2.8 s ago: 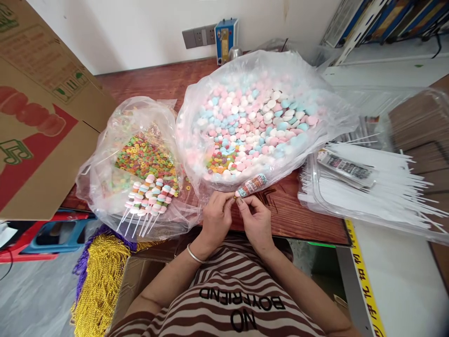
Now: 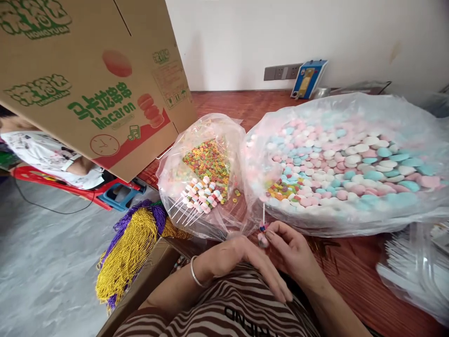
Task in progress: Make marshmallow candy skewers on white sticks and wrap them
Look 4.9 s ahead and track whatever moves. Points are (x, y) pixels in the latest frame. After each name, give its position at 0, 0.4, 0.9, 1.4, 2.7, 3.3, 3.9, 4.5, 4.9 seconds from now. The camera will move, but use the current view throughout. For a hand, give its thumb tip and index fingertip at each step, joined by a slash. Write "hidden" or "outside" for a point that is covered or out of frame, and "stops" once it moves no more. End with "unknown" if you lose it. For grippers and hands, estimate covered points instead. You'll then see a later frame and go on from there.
wrapped marshmallow skewer: (263, 234) (210, 238) hidden hidden hidden hidden hidden hidden hidden
clear printed candy wrapper: hidden hidden hidden outside (248, 210) (249, 213) (247, 210) (248, 212) (250, 216)
left hand: (239, 235)/(283, 292) (211, 232)/(225, 229) unknown
right hand: (268, 232)/(269, 242) (217, 251)/(219, 263) (365, 245)/(350, 237) outside (271, 220)/(269, 222) (271, 214)/(273, 227) (271, 217)/(268, 215) (274, 219)/(271, 212) (269, 222)/(262, 221)

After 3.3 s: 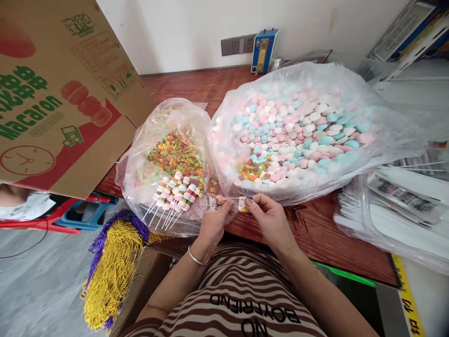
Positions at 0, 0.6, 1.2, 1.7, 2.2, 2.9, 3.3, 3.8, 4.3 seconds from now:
marshmallow skewer on white stick: hidden hidden hidden hidden hidden (168, 189) (199, 198) (231, 205) (237, 200)
clear printed candy wrapper: (224, 203) (221, 201) (223, 203) (225, 206) (195, 213) (127, 222) (164, 199) (188, 197) (193, 194)
left hand: (234, 199)/(225, 200) (224, 195)/(223, 200) (225, 197)/(222, 201) (234, 202)/(228, 202) (193, 205)/(190, 207) (132, 215)/(132, 221) (166, 192)/(167, 201) (194, 190)/(191, 191) (199, 187)/(193, 192)
right hand: (244, 200)/(249, 211) (244, 203)/(242, 201) (247, 204)/(244, 198) (244, 207)/(238, 208) (214, 206)/(209, 207) (160, 207)/(161, 205) (224, 211)/(221, 213) (264, 219)/(256, 221) (271, 221)/(265, 218)

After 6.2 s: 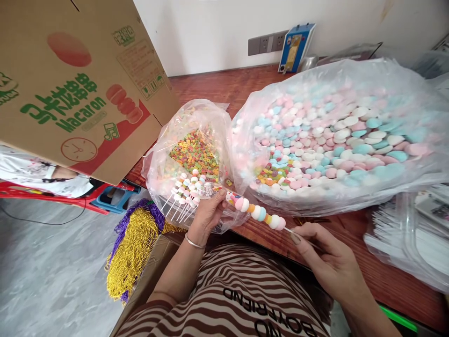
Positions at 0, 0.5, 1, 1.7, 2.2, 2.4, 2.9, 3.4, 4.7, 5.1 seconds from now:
marshmallow skewer on white stick: (259, 213) (249, 213) (242, 204) (245, 206) (250, 197) (243, 201) (247, 203) (249, 201) (249, 199) (252, 196)
clear printed candy wrapper: (217, 192) (222, 190) (227, 185) (230, 189) (235, 176) (226, 180) (234, 185) (240, 187) (234, 184) (244, 187)
left hand: (226, 190)/(222, 193) (232, 186)/(228, 179) (236, 175)/(236, 178) (238, 176)/(239, 191) (230, 182)/(244, 175) (235, 175)/(234, 168) (232, 163)/(235, 177) (235, 168)/(242, 184) (228, 167)/(242, 163) (256, 174)/(262, 184)
right hand: (294, 236)/(291, 240) (283, 232)/(283, 247) (263, 228)/(262, 233) (262, 229)/(258, 228) (263, 216)/(260, 227) (260, 219)/(257, 228) (264, 225)/(258, 219) (263, 220)/(255, 232) (272, 223)/(266, 227) (266, 214)/(262, 222)

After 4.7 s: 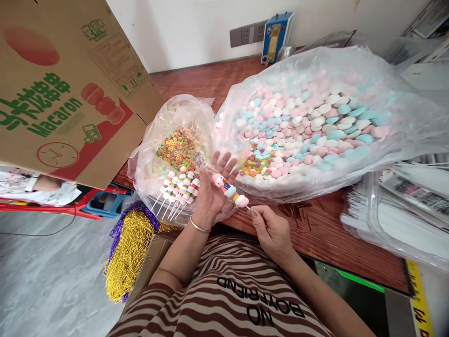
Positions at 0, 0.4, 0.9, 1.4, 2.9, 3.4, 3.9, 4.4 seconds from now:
marshmallow skewer on white stick: (230, 191) (233, 188) (228, 190) (248, 180) (233, 183) (233, 178) (228, 183) (233, 180)
clear printed candy wrapper: (215, 178) (226, 179) (223, 184) (247, 175) (232, 182) (233, 177) (227, 182) (232, 178)
left hand: (207, 162)/(222, 157) (235, 166)/(242, 176) (227, 165)/(232, 173) (252, 194)/(242, 183) (254, 183)/(253, 186) (240, 195)/(238, 191) (248, 208)/(253, 210) (251, 196)/(246, 194)
right hand: (254, 212)/(249, 216) (247, 203)/(245, 212) (244, 209)/(244, 218) (259, 198)/(254, 207) (248, 207)/(245, 206) (249, 205)/(248, 207) (254, 204)/(252, 188) (255, 208)/(247, 196)

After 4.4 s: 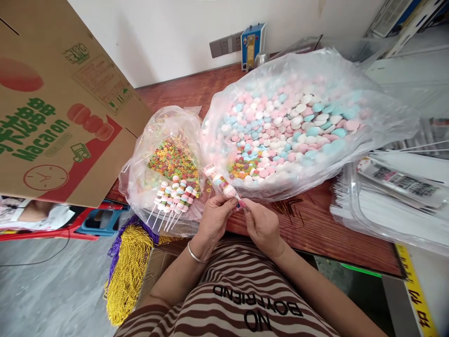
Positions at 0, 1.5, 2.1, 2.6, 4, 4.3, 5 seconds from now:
marshmallow skewer on white stick: (222, 184) (228, 194) (234, 196) (261, 224) (273, 194) (268, 194) (266, 249)
clear printed candy wrapper: (221, 183) (228, 192) (234, 196) (262, 225) (275, 192) (271, 193) (267, 253)
gold twist tie: hidden hidden hidden (297, 206) (259, 208) (253, 207) (252, 221)
left hand: (240, 198)/(237, 197) (239, 216)/(239, 215) (236, 207)/(235, 213) (238, 221)/(250, 220) (250, 212)/(258, 202) (244, 209)/(253, 201) (247, 211)/(246, 201)
right hand: (246, 210)/(237, 199) (235, 215)/(239, 229) (316, 208)/(313, 200) (301, 204)/(300, 212) (259, 209)/(258, 215) (257, 211)/(254, 214) (254, 221)/(256, 225)

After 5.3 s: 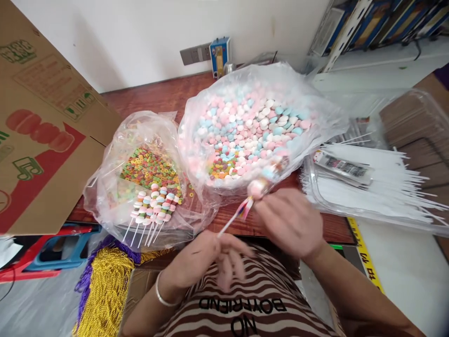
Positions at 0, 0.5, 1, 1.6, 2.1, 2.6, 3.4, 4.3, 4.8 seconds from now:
marshmallow skewer on white stick: (262, 184) (233, 224) (234, 202) (196, 238) (163, 244) hidden hidden hidden hidden
clear printed candy wrapper: (265, 182) (233, 224) (234, 202) (196, 238) (163, 244) hidden hidden hidden hidden
clear printed candy wrapper: hidden hidden hidden hidden hidden (326, 156) (297, 187) (208, 203) (205, 203)
gold twist tie: (250, 199) (227, 221) hidden hidden hidden hidden hidden hidden hidden
left hand: (212, 231)/(241, 247) (232, 226)/(230, 193) (213, 212)/(230, 226) (166, 206)/(214, 198) (160, 243)/(170, 228) (190, 253)/(184, 256) (278, 267)/(300, 224) (218, 198)/(214, 196) (204, 196)/(205, 204)
right hand: (256, 216)/(248, 217) (235, 232)/(228, 234) (238, 216)/(230, 219) (213, 247)/(217, 259) (161, 283)/(166, 282) (331, 163)/(332, 166) (283, 189)/(280, 190) (224, 202)/(232, 215) (234, 198)/(230, 202)

